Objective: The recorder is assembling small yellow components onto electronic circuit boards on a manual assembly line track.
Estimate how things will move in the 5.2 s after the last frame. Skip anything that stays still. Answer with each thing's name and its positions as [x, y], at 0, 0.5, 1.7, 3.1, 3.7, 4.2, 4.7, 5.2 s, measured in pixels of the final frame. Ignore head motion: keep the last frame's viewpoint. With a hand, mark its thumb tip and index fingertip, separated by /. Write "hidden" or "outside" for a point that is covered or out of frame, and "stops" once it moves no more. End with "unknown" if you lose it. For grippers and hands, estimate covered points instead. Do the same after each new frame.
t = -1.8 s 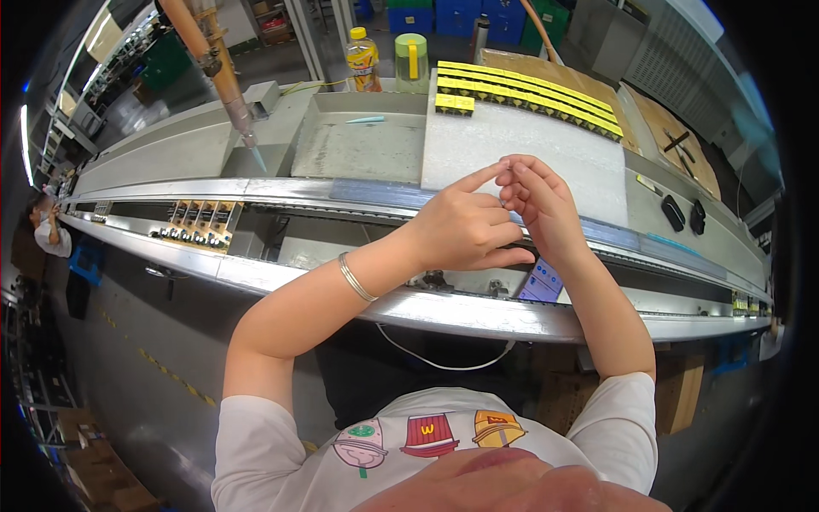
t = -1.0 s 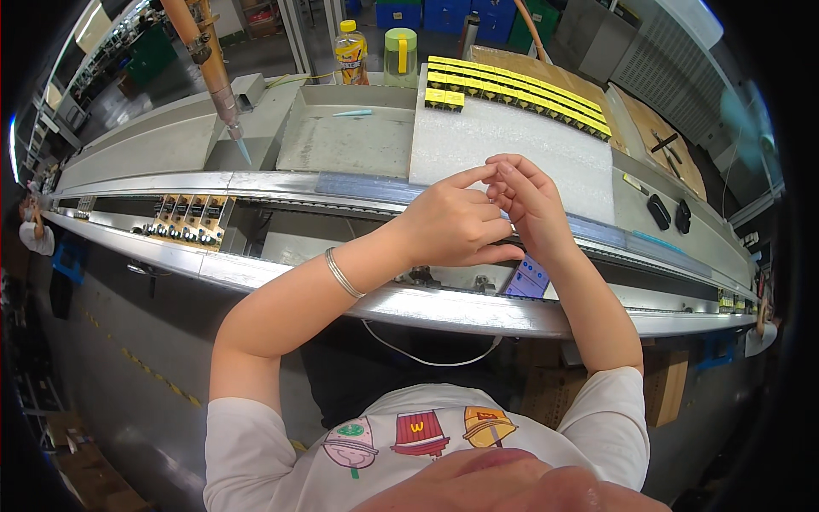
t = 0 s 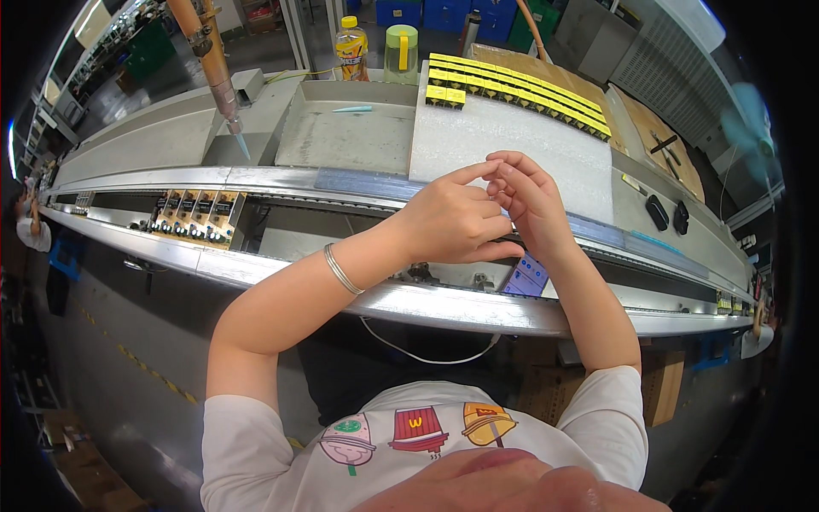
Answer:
circuit board panel: [196, 215] [196, 215] [220, 215] [257, 222] stops
small yellow transformer: [456, 97] [456, 97] [440, 76] [236, 217] [225, 221] stops
small yellow transformer: [436, 95] [436, 95] [436, 95] hidden [282, 76] [192, 168] [211, 225] [235, 220]
left hand: [519, 243]/[494, 229] [497, 213]/[457, 198] [143, 220]/[134, 214] [190, 76]/[197, 61] [201, 103]/[204, 103] [192, 108]/[203, 116] [224, 114]/[235, 128] [224, 114]/[231, 126]
right hand: [501, 168]/[486, 158] [535, 142]/[523, 132] [448, 87]/[448, 63] [255, 227]/[256, 211] [305, 77]/[304, 56] [240, 173]/[241, 151] [267, 229]/[267, 215] [299, 228]/[300, 216]

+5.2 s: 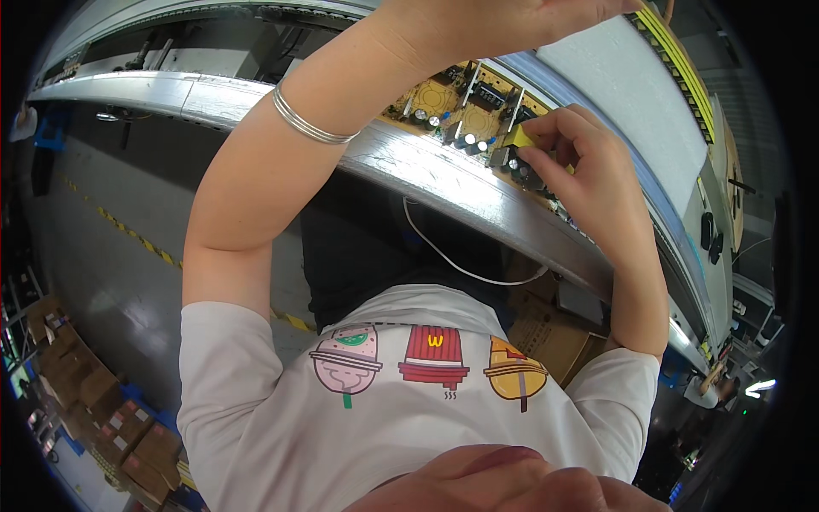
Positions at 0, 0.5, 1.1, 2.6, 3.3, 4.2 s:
small yellow transformer: [520, 138] [476, 115] stops
small yellow transformer: hidden hidden outside [338, 75] [375, 62] [375, 62]
small yellow transformer: hidden hidden hidden hidden [645, 20] [396, 64]
right hand: [534, 158]/[532, 138] [657, 46]/[670, 32] [577, 30]/[580, 6] [492, 107]/[486, 80] [627, 16]/[636, 4] [423, 88]/[422, 56]

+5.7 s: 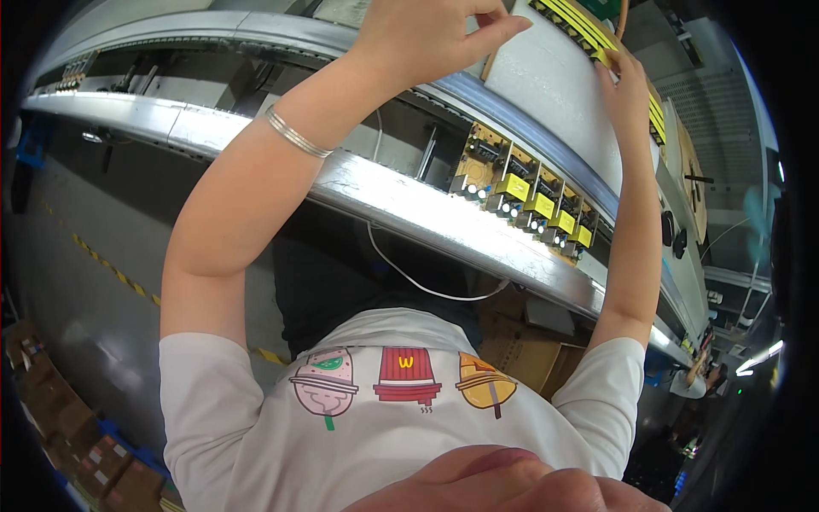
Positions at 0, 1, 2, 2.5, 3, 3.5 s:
circuit board panel: [540, 201] [540, 201] [540, 201] [540, 201] [550, 211] [578, 227]
glue dispenser with blue nozzle: hidden hidden hidden hidden [638, 194] [637, 232]
small yellow transformer: [605, 59] [504, 178] [526, 188] stops
left hand: [511, 25]/[487, 38] [530, 19]/[486, 32] unknown
right hand: [598, 61]/[608, 49] [515, 195]/[521, 178] [649, 222]/[645, 233] [622, 218]/[609, 257] [608, 216]/[584, 238] [577, 314]/[573, 320]

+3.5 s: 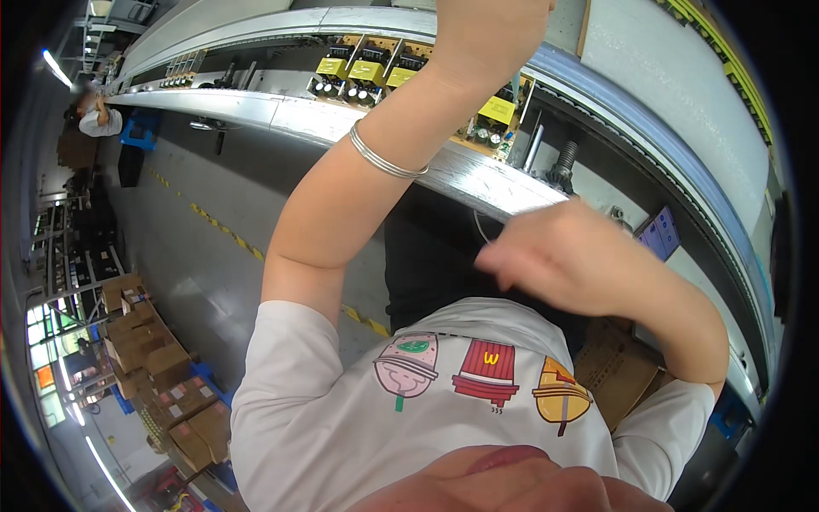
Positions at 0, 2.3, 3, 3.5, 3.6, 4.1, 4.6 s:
glue dispenser with blue nozzle: [518, 51] [426, 25] outside outside outside outside outside

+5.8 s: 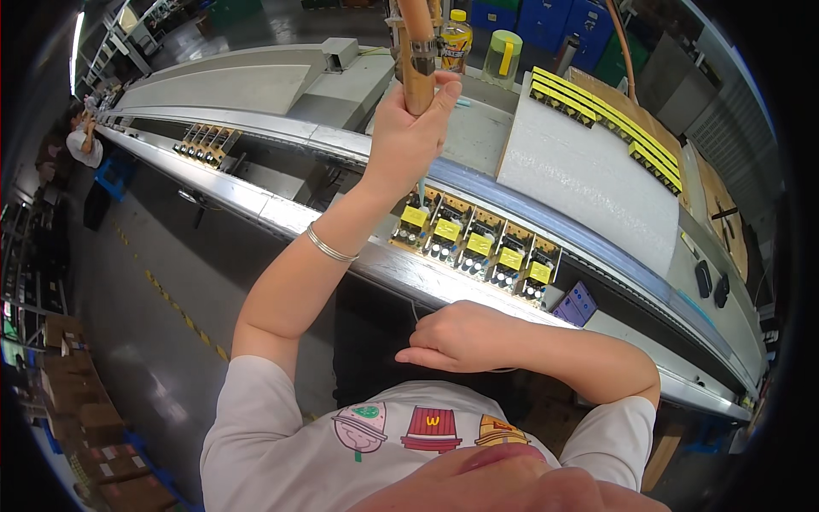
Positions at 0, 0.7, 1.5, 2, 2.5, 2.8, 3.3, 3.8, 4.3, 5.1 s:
circuit board panel: [479, 246] [479, 246] [483, 243] [503, 263] [553, 294] [596, 312] [605, 330] [610, 302] stops
circuit board panel: [206, 145] [206, 145] [206, 145] [206, 145] [206, 145] [206, 145] [206, 145] [234, 144] [238, 144] [278, 161]
glue dispenser with blue nozzle: [418, 97] [341, 17] stops
left hand: [455, 81]/[451, 85] [364, 128]/[326, 99] [334, 142]/[312, 121] [338, 142]/[320, 122] [344, 144]/[339, 131] [348, 148]/[345, 133] [286, 157]/[282, 136] [186, 145]/[167, 156] [191, 134]/[170, 149] [212, 141]/[209, 141]
right hand: [406, 356]/[435, 352] [403, 357]/[434, 354] [400, 253]/[417, 238] [427, 269]/[444, 249] [498, 297]/[515, 281] [543, 311]/[561, 304] [554, 320]/[568, 307] [494, 330]/[494, 292] stops

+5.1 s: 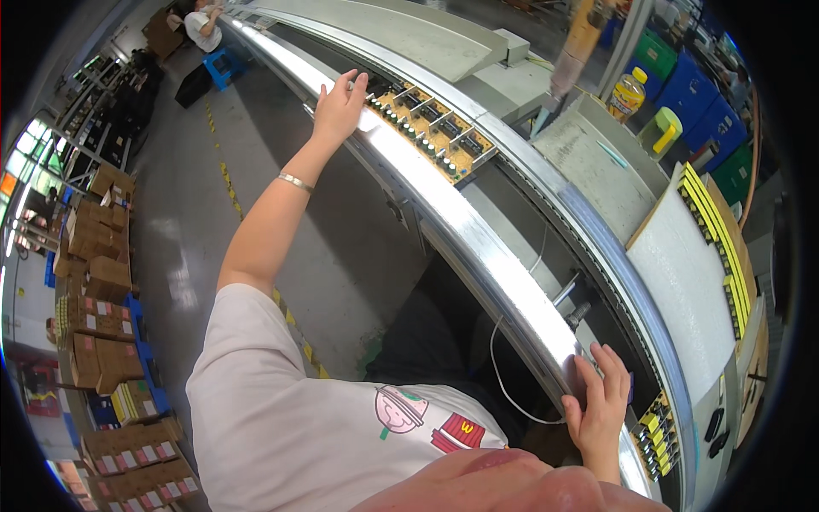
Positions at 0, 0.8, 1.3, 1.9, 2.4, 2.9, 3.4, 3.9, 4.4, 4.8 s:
circuit board panel: [427, 129] [498, 195] [465, 146] stops
small yellow transformer: hidden [744, 271] [596, 156] [536, 208] [584, 263] stops
small yellow transformer: hidden hidden hidden hidden hidden [715, 156] [536, 186] [544, 219] [557, 235] [557, 235]
left hand: [364, 78]/[356, 76] [386, 99]/[403, 91] [413, 65]/[425, 50] [638, 73]/[630, 50] [594, 81]/[575, 93] [608, 56]/[606, 62] [590, 104]/[570, 116] [594, 124]/[573, 136] [592, 92]/[570, 108] [607, 46]/[600, 64]
right hand: [562, 394]/[579, 362] [741, 275]/[752, 264] [609, 217]/[623, 188] [551, 252]/[564, 236] [631, 225]/[640, 205] [708, 167]/[720, 159] [568, 245]/[578, 215] [565, 270]/[572, 254] [647, 201]/[649, 182] [698, 149]/[708, 130]

